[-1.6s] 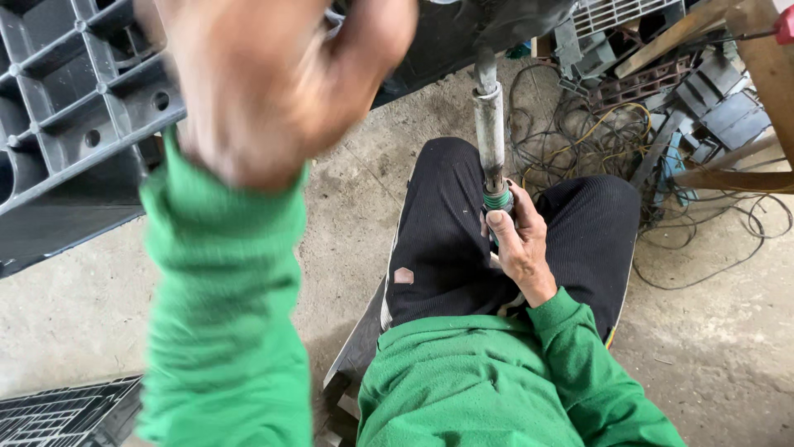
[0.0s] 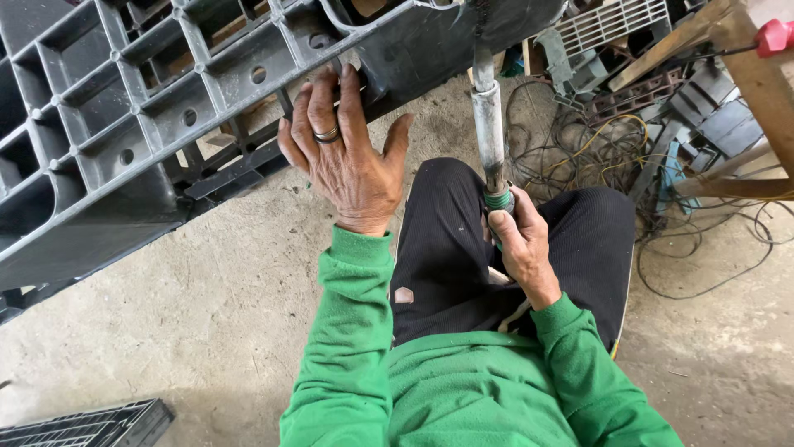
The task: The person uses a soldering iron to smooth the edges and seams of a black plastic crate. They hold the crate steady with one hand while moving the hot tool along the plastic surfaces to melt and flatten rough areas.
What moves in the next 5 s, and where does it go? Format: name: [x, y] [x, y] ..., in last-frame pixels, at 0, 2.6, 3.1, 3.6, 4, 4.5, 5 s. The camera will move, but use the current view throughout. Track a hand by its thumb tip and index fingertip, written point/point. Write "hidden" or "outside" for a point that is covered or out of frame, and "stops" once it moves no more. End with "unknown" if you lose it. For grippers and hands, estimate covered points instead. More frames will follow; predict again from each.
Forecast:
soldering iron with green taped handle: [494, 174] [489, 134] [490, 128] [512, 181] [552, 175] hidden outside
right hand: [494, 211]/[492, 187] [498, 173]/[487, 147] [498, 166]/[488, 139] [526, 223]/[516, 198] [641, 311]/[611, 169] outside outside

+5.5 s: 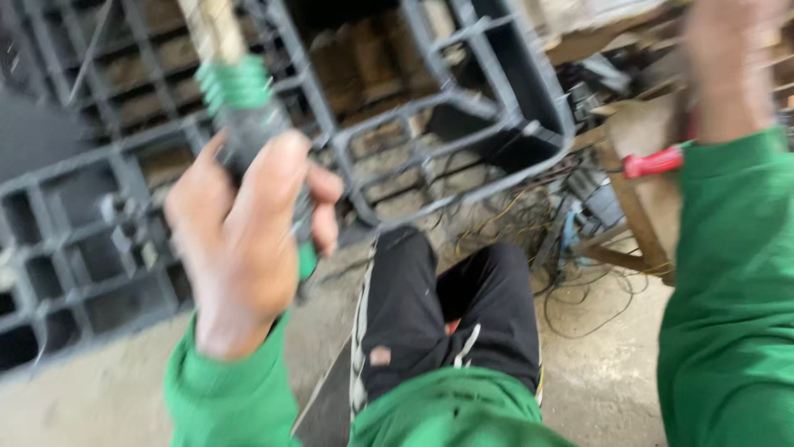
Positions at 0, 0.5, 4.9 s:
soldering iron with green taped handle: [223, 52] [230, 170] [237, 180]
left hand: [279, 142]/[297, 155] [302, 170]/[301, 152] [355, 269]/[328, 236]
right hand: outside [634, 40]/[632, 64] unknown

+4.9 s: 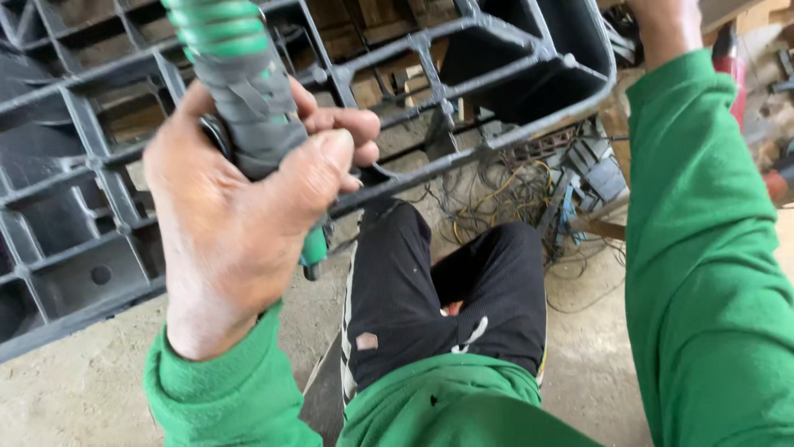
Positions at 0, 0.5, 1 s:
soldering iron with green taped handle: [223, 31] [329, 154] [511, 287]
left hand: [339, 145]/[314, 116] [399, 183]/[389, 175] [482, 379]/[467, 298]

